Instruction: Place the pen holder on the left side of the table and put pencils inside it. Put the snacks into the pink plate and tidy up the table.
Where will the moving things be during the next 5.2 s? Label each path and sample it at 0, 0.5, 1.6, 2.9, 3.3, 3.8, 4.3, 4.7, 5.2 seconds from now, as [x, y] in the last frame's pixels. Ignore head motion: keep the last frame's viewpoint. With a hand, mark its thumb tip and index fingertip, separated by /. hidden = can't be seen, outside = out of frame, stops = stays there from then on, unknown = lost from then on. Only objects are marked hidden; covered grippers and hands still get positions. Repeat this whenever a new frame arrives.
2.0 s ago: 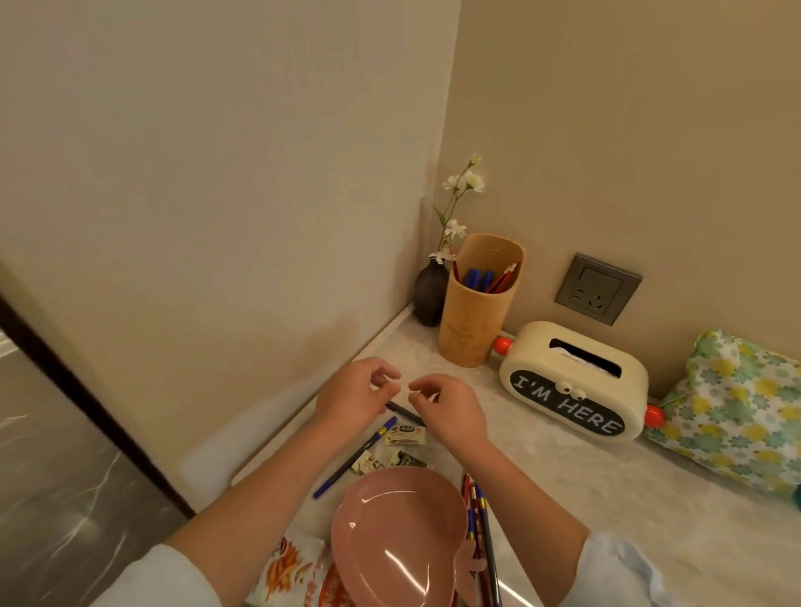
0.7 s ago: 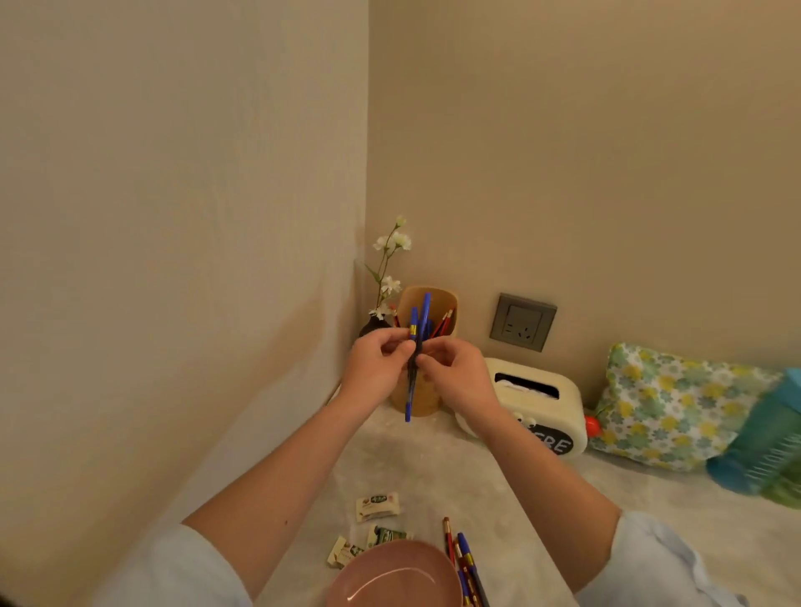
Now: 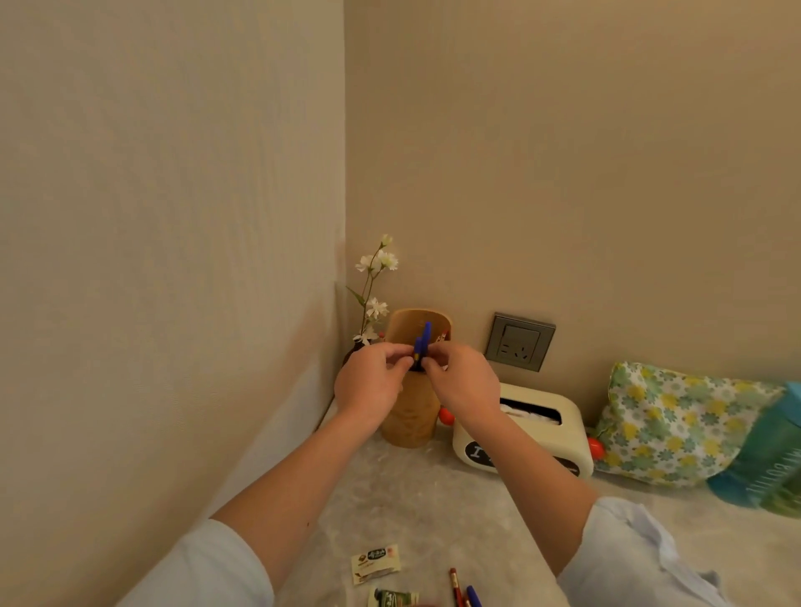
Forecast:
white and orange snack packet: outside outside outside outside outside outside outside [480, 553] [559, 555]
left hand: [410, 354]/[413, 343] [432, 430]/[434, 418] [443, 551]/[445, 529] [497, 602]/[485, 568] outside outside outside [494, 596]/[486, 580] [588, 595]/[580, 564]
right hand: [425, 353]/[419, 346] [459, 439]/[454, 426] [524, 557]/[510, 544] [552, 585]/[526, 549] outside outside outside outside/[531, 577] outside/[631, 567]

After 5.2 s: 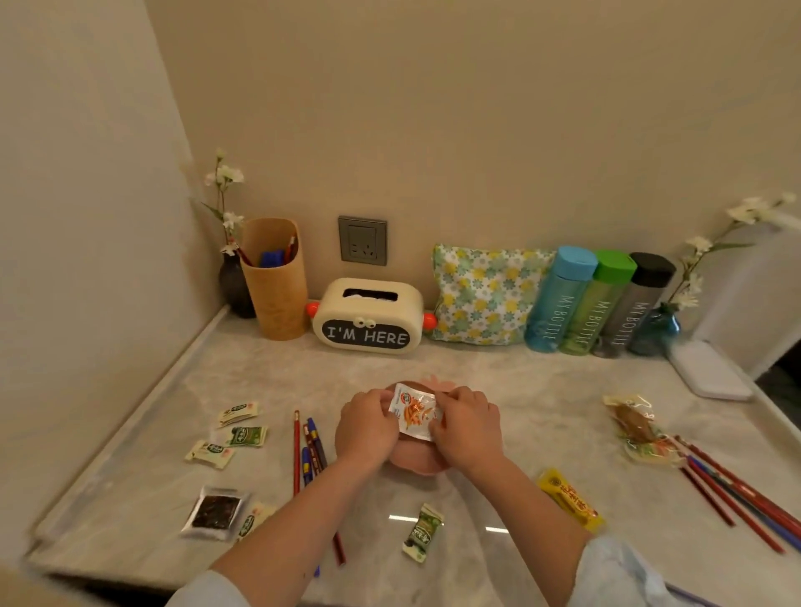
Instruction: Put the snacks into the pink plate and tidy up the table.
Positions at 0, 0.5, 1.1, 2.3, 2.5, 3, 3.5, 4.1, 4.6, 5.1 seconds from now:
bunch of red pencils and blue pens: [309, 466] [309, 466] [311, 494] [326, 454] [309, 415] [223, 232] [219, 198] hidden hidden hidden
left hand: [390, 407]/[393, 391] [350, 424]/[358, 399] [317, 468]/[290, 454] [325, 449]/[328, 443] [315, 411]/[307, 400] [260, 256]/[261, 246] [252, 232]/[257, 220] [235, 266]/[232, 249] [224, 381]/[222, 365] [220, 454]/[222, 427]
right hand: [432, 416]/[434, 390] [381, 413]/[377, 394] [328, 477]/[340, 461] [337, 444]/[325, 438] [325, 410]/[312, 402] [265, 256]/[257, 243] [260, 237]/[254, 225] [269, 266]/[270, 247] [245, 402]/[248, 391] [242, 443]/[247, 430]

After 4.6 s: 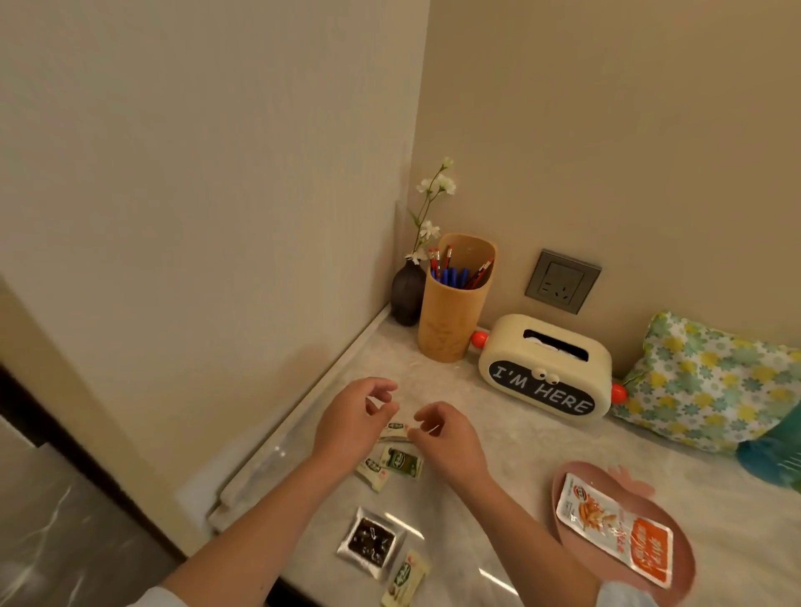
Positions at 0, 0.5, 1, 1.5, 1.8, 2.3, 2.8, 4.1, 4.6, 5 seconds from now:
small cream candy packet: [372, 471] [375, 472] [369, 465] [426, 423] [544, 476] [600, 541] [604, 560] hidden hidden hidden
small cream candy packet: [397, 429] [397, 429] [386, 427] [454, 422] [575, 477] [625, 550] hidden hidden hidden hidden
green candy packet: [403, 462] [409, 464] [404, 433] [468, 438] [595, 494] [618, 576] [634, 588] [634, 588] [634, 588] hidden
silver packet of dark snack: [370, 541] [370, 541] [370, 541] [370, 541] [370, 541] [370, 541] [370, 541] [576, 547] [605, 550] [603, 551]
long cream candy packet: [405, 579] [405, 579] [405, 579] [405, 579] [405, 579] [405, 579] hidden [626, 573] [635, 576] [627, 572]
left hand: [398, 401]/[399, 383] [379, 477]/[383, 447] [386, 472]/[381, 454] [436, 417]/[445, 410] [563, 472]/[570, 468] [597, 519]/[603, 512] [463, 528]/[479, 520] [585, 543]/[580, 523] [591, 547]/[596, 522] outside
right hand: [409, 428]/[413, 416] [398, 470]/[406, 459] [400, 446]/[397, 418] [453, 438]/[461, 433] [586, 489]/[596, 484] [639, 562]/[652, 541] [500, 581]/[497, 528] [651, 600]/[668, 600] [647, 577]/[661, 583] outside

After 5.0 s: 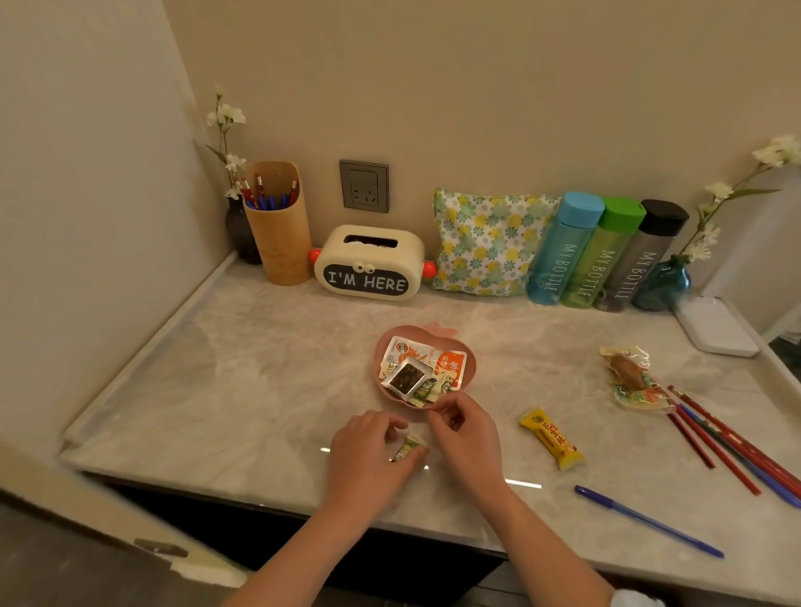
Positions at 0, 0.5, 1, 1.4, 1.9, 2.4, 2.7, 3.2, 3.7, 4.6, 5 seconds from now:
green candy packet: [408, 447] [436, 387] stops
yellow snack bar: [552, 438] [552, 438] [552, 438] [572, 445] [595, 398] [592, 370] [511, 330] [408, 335] [403, 342] [394, 353] [394, 353]
clear packet of brown snack: [633, 378] [633, 378] [633, 378] [633, 378] [629, 370] [608, 365] [538, 330] [433, 344] [444, 352] stops
blue ballpoint pen: [648, 522] [648, 522] [648, 522] [648, 522] [648, 522] [648, 522] [648, 522] [648, 522] [648, 522] [648, 522] [611, 493]
red pencil with eraser: [688, 438] [688, 438] [688, 438] [688, 438] [688, 438] [688, 438] [688, 438] [688, 438] [688, 438] [688, 438] [555, 416]
left hand: [427, 445]/[410, 425] [439, 398]/[432, 387] [516, 403]/[520, 389] [573, 433]/[580, 415] [602, 383]/[593, 391] [595, 355]/[591, 357] [514, 328]/[508, 319] [411, 330]/[403, 335] [439, 323]/[439, 320] [613, 511]/[607, 484] [599, 481]/[591, 466]
right hand: [432, 417]/[430, 414] [478, 423]/[473, 415] [543, 430]/[538, 420] [624, 428]/[624, 409] [629, 384]/[632, 356] [607, 379]/[608, 355] [536, 351]/[541, 327] [434, 355]/[428, 336] [470, 342]/[465, 329] [617, 444]/[604, 426] [579, 438]/[584, 428]

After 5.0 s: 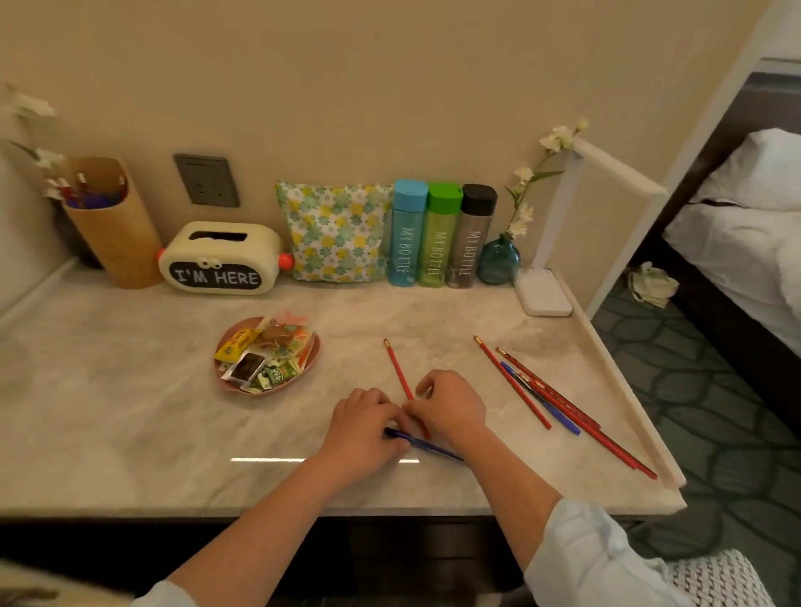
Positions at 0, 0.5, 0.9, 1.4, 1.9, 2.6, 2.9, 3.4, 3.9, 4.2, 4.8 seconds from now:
blue ballpoint pen: [423, 444] [430, 389] [467, 384] [493, 417] [476, 404] [287, 306] [136, 235] [15, 126] [64, 174] hidden hidden
red pencil with eraser: [405, 387] [430, 367] [453, 364] [482, 396] [466, 386] [295, 293] [163, 222] [55, 121] hidden hidden hidden
red pencil with eraser: [512, 382] [512, 382] [512, 382] [510, 375] [482, 375] [299, 287] [165, 212] [57, 114] [96, 169] hidden hidden
left hand: [414, 436]/[413, 424] [427, 382]/[419, 376] [456, 349]/[458, 350] [496, 383]/[495, 382] [478, 378]/[483, 381] [292, 276]/[296, 272] [155, 209]/[163, 200] [36, 110]/[45, 100] [90, 184]/[91, 178] [73, 189]/[53, 160] [236, 236]/[238, 213]
right hand: [408, 401]/[417, 392] [450, 387]/[443, 387] [478, 378]/[469, 382] [525, 401]/[526, 384] [498, 410]/[492, 386] [304, 266]/[297, 267] [148, 184]/[133, 183] [22, 83]/[27, 83] [81, 173]/[73, 174] [94, 184]/[100, 171] [280, 249]/[276, 238]

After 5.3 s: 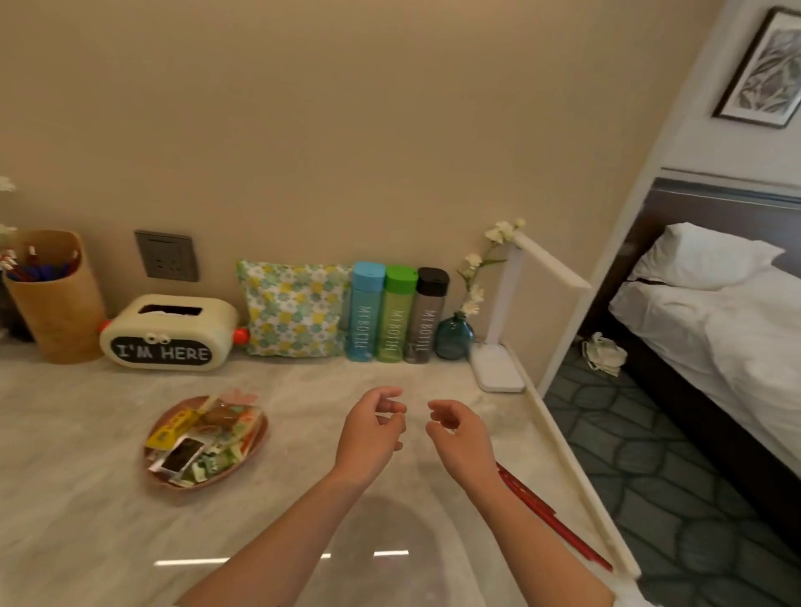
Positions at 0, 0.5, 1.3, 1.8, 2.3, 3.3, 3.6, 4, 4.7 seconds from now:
bunch of two red pencils and a blue pen: [541, 508] [486, 465] [477, 472] [462, 456] [397, 445] [141, 346] [101, 304] [44, 215] [27, 169]
left hand: [397, 416]/[403, 389] [475, 476]/[475, 458] [481, 495]/[486, 467] [469, 485]/[468, 466] [367, 412]/[377, 418] [62, 304]/[60, 306] [45, 304]/[45, 300] [11, 227]/[24, 230] [12, 183]/[22, 176]
right hand: [430, 425]/[427, 403] [504, 490]/[510, 460] [498, 496]/[503, 475] [491, 492]/[489, 467] [377, 424]/[369, 434] [102, 299]/[91, 324] [75, 269]/[57, 281] [4, 172]/outside outside

